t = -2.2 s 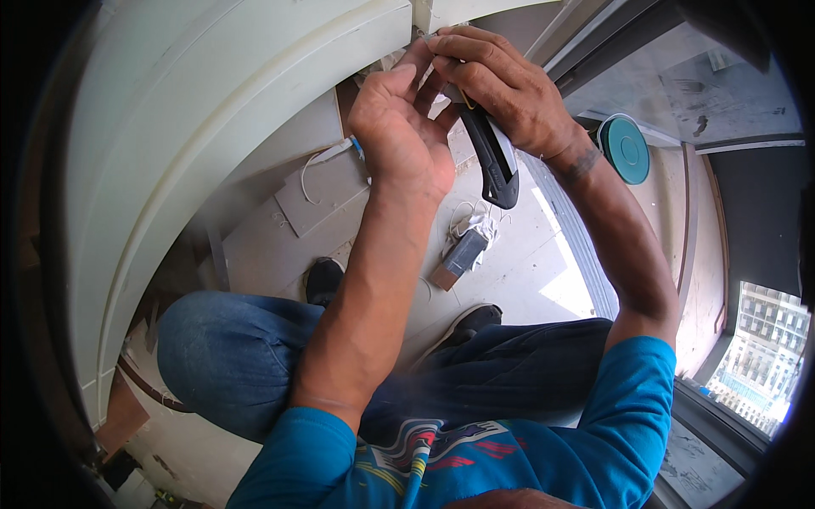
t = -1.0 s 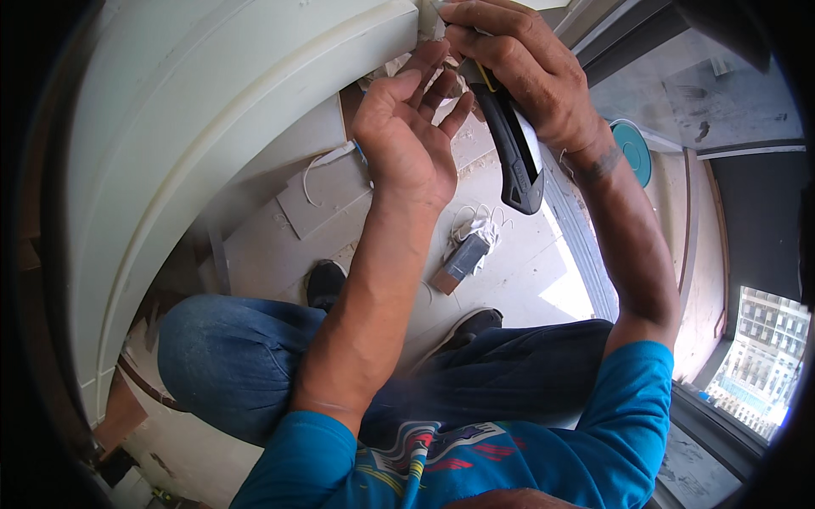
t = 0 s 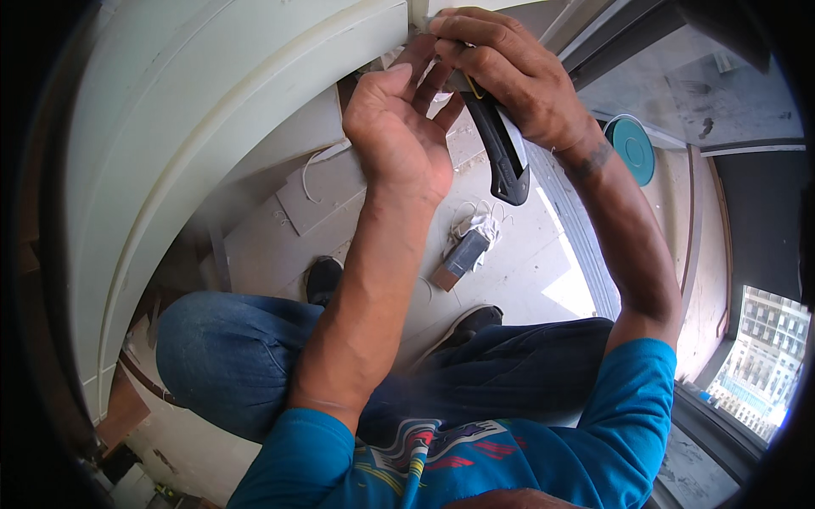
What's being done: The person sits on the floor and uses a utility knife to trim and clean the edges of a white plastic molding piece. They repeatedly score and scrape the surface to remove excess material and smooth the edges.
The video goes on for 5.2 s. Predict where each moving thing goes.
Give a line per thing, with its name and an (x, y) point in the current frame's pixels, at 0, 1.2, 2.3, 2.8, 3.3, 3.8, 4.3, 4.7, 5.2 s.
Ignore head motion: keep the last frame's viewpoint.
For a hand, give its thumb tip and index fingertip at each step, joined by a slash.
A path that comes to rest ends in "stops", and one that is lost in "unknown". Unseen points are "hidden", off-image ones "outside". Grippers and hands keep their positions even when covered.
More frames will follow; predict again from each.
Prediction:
black utility knife: (493, 131) (495, 135) (492, 140) (499, 128) (488, 134) (538, 129) (549, 130) (547, 123) (535, 125)
left hand: (392, 68)/(418, 39) (386, 60)/(431, 36) (383, 61)/(423, 39) (387, 61)/(424, 39) (384, 62)/(423, 35) (427, 83)/(428, 94) outside/(406, 21) (406, 34)/(402, 42) (409, 11)/(401, 27)
right hand: (457, 78)/(447, 54) (458, 82)/(449, 60) (459, 91)/(448, 68) (458, 69)/(445, 44) (455, 85)/(447, 63) (507, 97)/(511, 74) (539, 106)/(544, 86) (541, 103)/(545, 81) (534, 109)/(534, 85)

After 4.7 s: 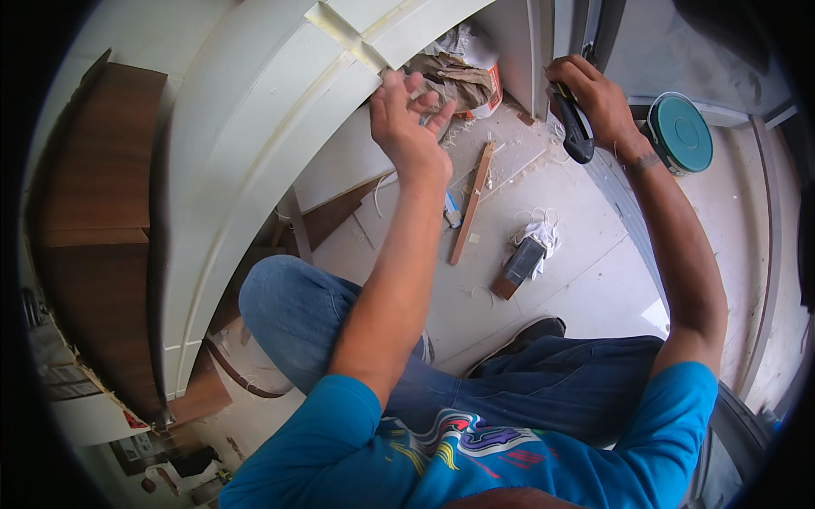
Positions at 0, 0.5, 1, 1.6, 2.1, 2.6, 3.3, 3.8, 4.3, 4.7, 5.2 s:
black utility knife: (568, 117) (561, 122) (558, 120) (555, 121) (556, 118) (559, 115) (550, 121) (552, 121) (551, 122) (550, 124) (497, 139)
left hand: (391, 74)/(403, 78) (382, 57)/(396, 67) (385, 61)/(401, 63) (376, 60)/(403, 66) (373, 51)/(398, 63) (396, 71)/(403, 75) (370, 60)/(394, 70) (389, 70)/(398, 72) (390, 67)/(394, 72) (396, 73)/(393, 84) (521, 153)/(492, 132)
right hand: (558, 99)/(552, 76) (557, 107)/(548, 83) (550, 108)/(546, 84) (550, 108)/(546, 85) (555, 107)/(549, 84) (556, 109)/(552, 82) (551, 110)/(547, 88) (557, 111)/(549, 92) (551, 114)/(549, 91) (549, 112)/(548, 92) (506, 175)/(497, 156)

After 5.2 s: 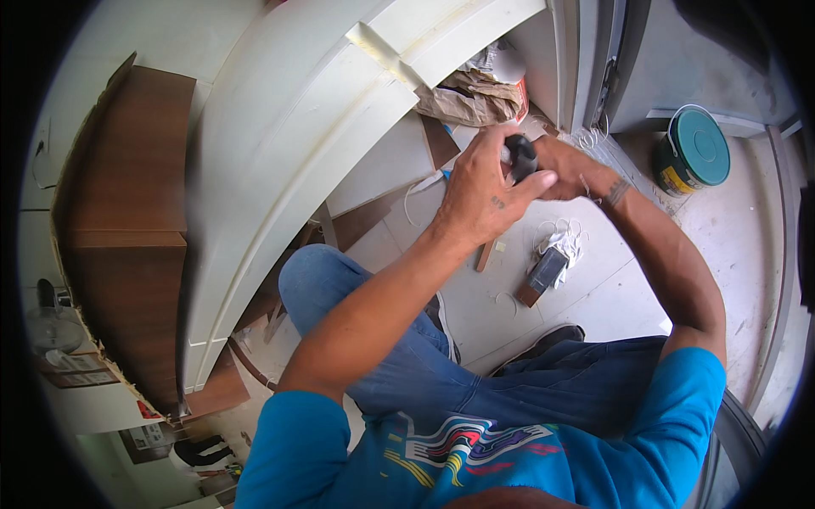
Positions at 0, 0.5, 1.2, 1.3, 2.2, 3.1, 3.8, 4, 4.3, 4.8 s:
black utility knife: (521, 157) (419, 211) (417, 220) (418, 221) (424, 233) (503, 162) (481, 122) (483, 117) (483, 109) (485, 108)
left hand: (544, 171)/(517, 150) (434, 227)/(411, 203) (431, 236)/(416, 215) (431, 238)/(416, 215) (443, 254)/(425, 230) (492, 196)/(495, 175) (453, 111)/(442, 92) (451, 106)/(443, 91) stops
right hand: (529, 190)/(521, 171) (455, 94)/(462, 78) (458, 99)/(465, 98) (453, 96)/(466, 99) (433, 92)/(442, 89) (530, 123)/(495, 117) (464, 126)/(457, 102) (469, 116)/(460, 97) stops

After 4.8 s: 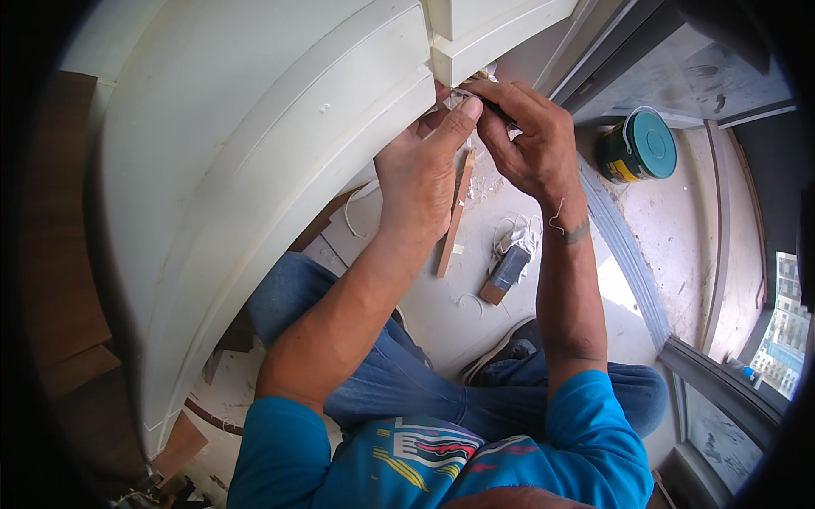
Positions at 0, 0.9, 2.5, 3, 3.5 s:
black utility knife: (499, 112) (502, 110) (492, 169) (482, 154) (468, 130)
left hand: (474, 105)/(448, 80) (476, 101)/(454, 79) (448, 94)/(447, 93) (450, 86)/(456, 79) (460, 113)/(439, 81)
right hand: (476, 113)/(471, 89) (485, 111)/(475, 90) (534, 106)/(484, 144) (500, 120)/(469, 121) (455, 130)/(460, 108)

